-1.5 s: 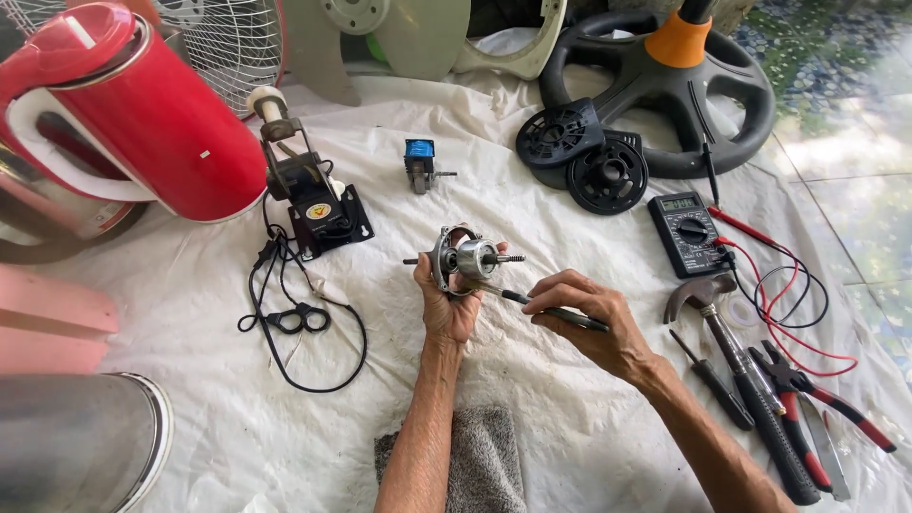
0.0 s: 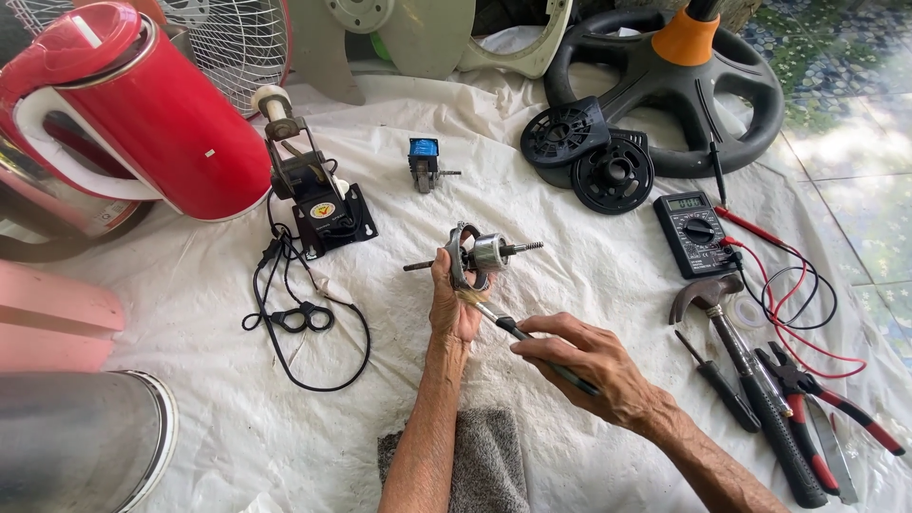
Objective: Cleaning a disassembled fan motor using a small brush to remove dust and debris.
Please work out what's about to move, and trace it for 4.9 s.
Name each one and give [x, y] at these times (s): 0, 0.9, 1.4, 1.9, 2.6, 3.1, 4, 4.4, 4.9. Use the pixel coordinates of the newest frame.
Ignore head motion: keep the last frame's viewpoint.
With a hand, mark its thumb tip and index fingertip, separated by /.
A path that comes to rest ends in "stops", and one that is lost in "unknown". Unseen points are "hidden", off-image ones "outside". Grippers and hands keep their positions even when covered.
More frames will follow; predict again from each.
metal fan motor rotor with shaft: [477, 255] [480, 258] [499, 267] [508, 274] [524, 279] [529, 284] [527, 268] [515, 214] [488, 166]
small paintbrush with grey handle: [524, 339] [545, 317] [579, 274] [608, 287] [605, 322] stops
left hand: [439, 251]/[465, 234] [448, 251]/[476, 235] [471, 256]/[484, 234] [483, 267]/[505, 236] [509, 279]/[514, 239] [539, 293]/[519, 235] [443, 249]/[446, 235] [446, 249]/[453, 236] [451, 248]/[457, 237]
right hand: [537, 358]/[517, 348] [548, 348]/[534, 338] [562, 292]/[554, 285] [608, 309]/[591, 294] [511, 314]/[526, 225] [508, 320]/[514, 247] [512, 267]/[522, 241] [516, 207]/[521, 191] [484, 140]/[494, 139]

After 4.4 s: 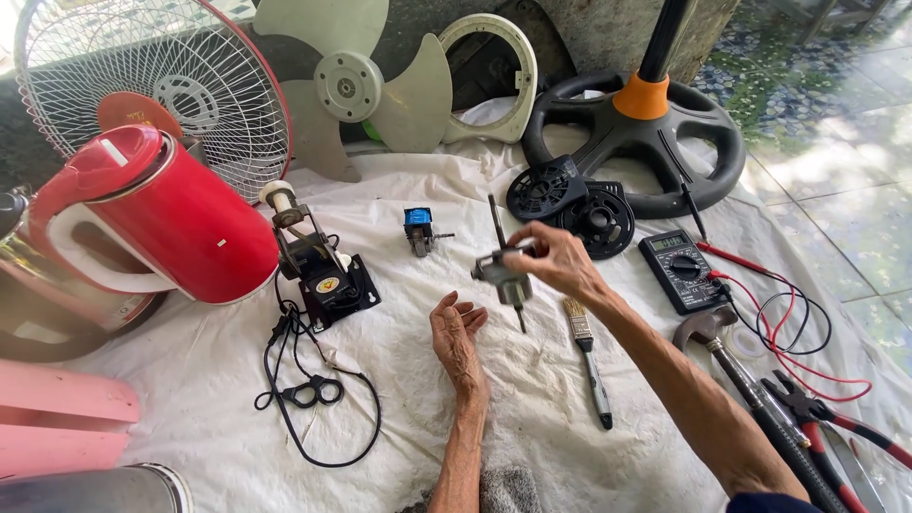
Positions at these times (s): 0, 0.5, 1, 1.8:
metal fan motor rotor with shaft: [507, 271] [478, 227] [481, 228] [487, 227]
left hand: [446, 310]/[452, 295] [451, 308]/[456, 296] [452, 308]/[456, 297] [426, 315]/[491, 282]
right hand: [508, 263]/[512, 247] [472, 204]/[481, 201] [479, 208]/[492, 196] [548, 305]/[515, 281]

